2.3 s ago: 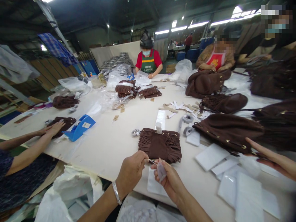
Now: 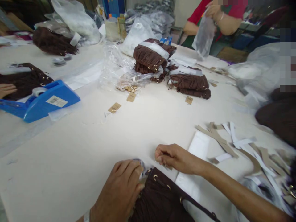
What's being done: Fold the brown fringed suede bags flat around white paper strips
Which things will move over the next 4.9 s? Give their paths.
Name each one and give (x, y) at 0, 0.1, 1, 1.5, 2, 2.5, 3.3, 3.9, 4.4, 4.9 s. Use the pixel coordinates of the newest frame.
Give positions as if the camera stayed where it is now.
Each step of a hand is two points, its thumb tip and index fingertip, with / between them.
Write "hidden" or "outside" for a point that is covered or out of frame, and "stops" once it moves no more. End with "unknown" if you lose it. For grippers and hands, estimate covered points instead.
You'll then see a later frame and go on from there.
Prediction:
brown cardboard hang tag with string: hidden hidden hidden hidden (168, 150) (167, 151) (162, 157) (157, 162) (155, 154) (157, 157)
coiled strap in white wrap: (140, 166) (142, 165) (140, 155) (141, 153) (139, 151) stops
left hand: (142, 179)/(146, 170) (139, 176)/(144, 167) (136, 165)/(141, 163) (137, 164)/(141, 161) (139, 166)/(138, 167) (148, 170)/(147, 178) (145, 157)/(145, 161) (149, 160)/(149, 167) (148, 166)/(153, 157) (152, 169)/(146, 151)
right hand: (162, 160)/(161, 162) (161, 161)/(160, 164) (159, 161)/(153, 163) (155, 163)/(150, 165) (150, 166)/(152, 169) (150, 166)/(151, 169) (152, 162)/(150, 165) (161, 153)/(159, 156) (159, 157)/(155, 146) (162, 161)/(159, 159)

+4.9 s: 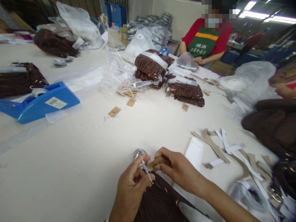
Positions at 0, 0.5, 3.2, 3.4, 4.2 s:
brown fringed suede bag: (162, 204) (162, 204) hidden hidden outside
brown cardboard hang tag with string: (156, 162) hidden hidden hidden (121, 176)
coiled strap in white wrap: (140, 155) (140, 155) hidden hidden (174, 168)
left hand: (152, 174)/(145, 156) (150, 168)/(147, 148) unknown
right hand: (161, 165)/(158, 164) (157, 180)/(145, 172) unknown

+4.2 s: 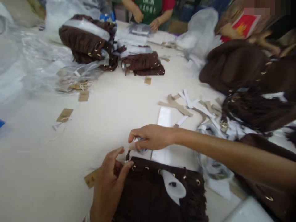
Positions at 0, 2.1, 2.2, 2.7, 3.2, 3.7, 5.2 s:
brown fringed suede bag: (160, 196) (162, 206) (162, 214) outside outside outside hidden
left hand: (128, 162)/(124, 152) (136, 174)/(136, 167) (138, 175)/(137, 166) (145, 188)/(143, 181) (144, 186)/(145, 175) (163, 183)/(162, 184) unknown

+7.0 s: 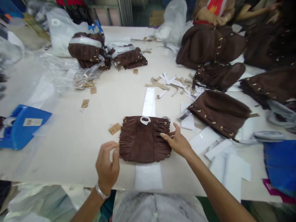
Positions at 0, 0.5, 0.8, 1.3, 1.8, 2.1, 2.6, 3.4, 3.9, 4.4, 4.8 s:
brown fringed suede bag: (145, 140) (143, 136) (141, 136) (141, 137) (145, 137) (145, 138) (146, 134) (145, 132) stops
folded white paper pad: (203, 141) (203, 141) (203, 141) (203, 141) (185, 155) (176, 186) (139, 160) (145, 155) (143, 153) stops
left hand: (121, 150)/(122, 146) (150, 185)/(155, 174) (152, 188)/(155, 175) (111, 160)/(110, 151) (137, 157)/(138, 146) (138, 155)/(141, 147) (142, 153)/(143, 146) (127, 152)/(137, 143) (122, 152)/(130, 144) (130, 161)/(124, 143) (129, 156)/(125, 144)
right hand: (162, 134)/(174, 122) (162, 129)/(168, 120) (162, 130)/(167, 121) (192, 157)/(200, 147) (197, 179)/(186, 171) (219, 215)/(207, 196) (153, 163)/(153, 162) (154, 162)/(157, 160) (154, 160)/(157, 158) (153, 159)/(155, 157) (152, 155)/(155, 152)

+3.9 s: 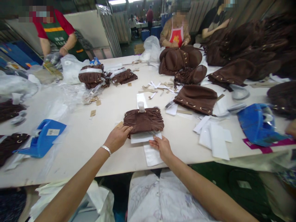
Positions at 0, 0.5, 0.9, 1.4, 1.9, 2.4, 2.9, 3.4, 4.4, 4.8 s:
left hand: (128, 134)/(134, 128) (136, 142)/(129, 128) (134, 140)/(130, 130) (135, 139)/(131, 130) (136, 139)/(133, 133) (152, 137)/(152, 122) (152, 138)/(151, 122) (151, 136)/(153, 124) (150, 135)/(154, 125) (150, 134)/(153, 124)
right hand: (154, 137)/(156, 136) (152, 136)/(154, 136) (152, 134)/(154, 134) (155, 138)/(147, 125) (154, 134)/(149, 127) (154, 135)/(151, 126) (170, 116)/(169, 117) (167, 125)/(164, 121) (166, 128)/(165, 127) (154, 121)/(151, 116)

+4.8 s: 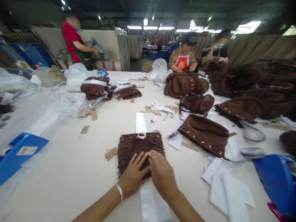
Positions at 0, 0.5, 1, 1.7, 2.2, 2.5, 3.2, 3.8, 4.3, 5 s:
brown fringed suede bag: (141, 153) (140, 152) (130, 156) (133, 158) (137, 153) (137, 152) (142, 152) (144, 151) (147, 150) (148, 151)
left hand: (147, 176)/(153, 164) (149, 178)/(149, 163) (144, 177)/(139, 161) (137, 176)/(135, 163) (124, 173)/(126, 166) (126, 175)/(129, 176) (135, 160)/(131, 151) (135, 161)/(140, 150) (138, 162)/(141, 151) (139, 162)/(142, 152)
right hand: (155, 163)/(151, 155) (147, 161)/(146, 148) (131, 160)/(127, 151) (116, 137)/(121, 136) (118, 134)/(122, 134) (119, 132)/(123, 132) (123, 143)/(120, 139) (162, 143)/(162, 144) (170, 147)/(168, 151) (162, 142)/(163, 144)

